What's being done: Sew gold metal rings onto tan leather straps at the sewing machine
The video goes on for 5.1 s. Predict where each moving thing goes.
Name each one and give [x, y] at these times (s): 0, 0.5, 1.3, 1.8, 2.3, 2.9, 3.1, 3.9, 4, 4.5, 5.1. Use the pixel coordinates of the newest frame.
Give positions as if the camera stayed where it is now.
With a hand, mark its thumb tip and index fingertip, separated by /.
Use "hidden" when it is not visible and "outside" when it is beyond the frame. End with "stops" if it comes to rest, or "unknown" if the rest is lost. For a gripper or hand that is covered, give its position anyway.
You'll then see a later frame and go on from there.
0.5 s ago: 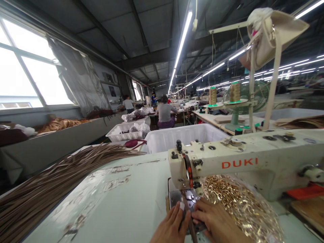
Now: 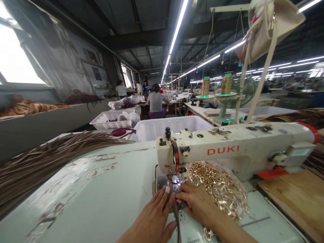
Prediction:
tan leather strap: [176, 211] [176, 212] [177, 213] [171, 188] [174, 203] [175, 207] [174, 205] [171, 187] [170, 183] [169, 179] [145, 161]

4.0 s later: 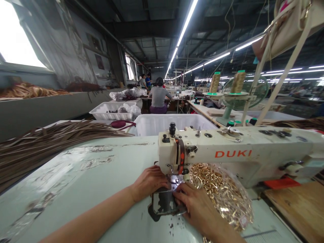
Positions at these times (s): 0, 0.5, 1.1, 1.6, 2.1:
tan leather strap: [170, 184] [168, 179] [144, 157] [143, 158] [143, 155]
left hand: [170, 185]/[171, 185] [169, 181]/[173, 176] [165, 199]/[167, 179] [165, 199]/[169, 182] [160, 193]/[169, 184]

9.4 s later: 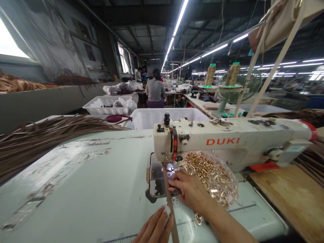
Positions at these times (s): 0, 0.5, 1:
tan leather strap: [169, 199] [169, 196] [167, 187]

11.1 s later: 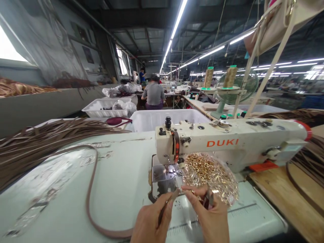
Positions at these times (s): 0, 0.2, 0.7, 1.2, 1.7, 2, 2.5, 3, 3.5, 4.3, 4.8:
tan leather strap: [94, 169] [92, 169] [86, 175] [90, 170] [93, 166] [104, 152] [119, 148] [132, 143] [131, 137] stops
gold metal ring clasp: [183, 192] [182, 192] [172, 200] [171, 205] [167, 204] [168, 190] [168, 184] hidden hidden [167, 183] [167, 184]
metal thread snips: [209, 198] [207, 203] [197, 225] [191, 204] [184, 208] hidden hidden hidden hidden hidden hidden
left hand: [173, 203]/[177, 195] [172, 206]/[175, 197] [168, 204]/[172, 200] [163, 210]/[161, 216] [161, 207]/[163, 211] [162, 193]/[164, 196] [165, 188]/[164, 183] [162, 189]/[167, 188] [165, 176]/[169, 177] [164, 176]/[169, 174] [164, 175]/[169, 174]
right hand: [188, 190]/[192, 197] [186, 194]/[190, 202] [179, 210]/[178, 213] [172, 206]/[174, 204] [167, 206]/[170, 214] [169, 194]/[172, 201] [173, 191]/[171, 194] [173, 187]/[171, 191] [178, 181]/[170, 177] stops

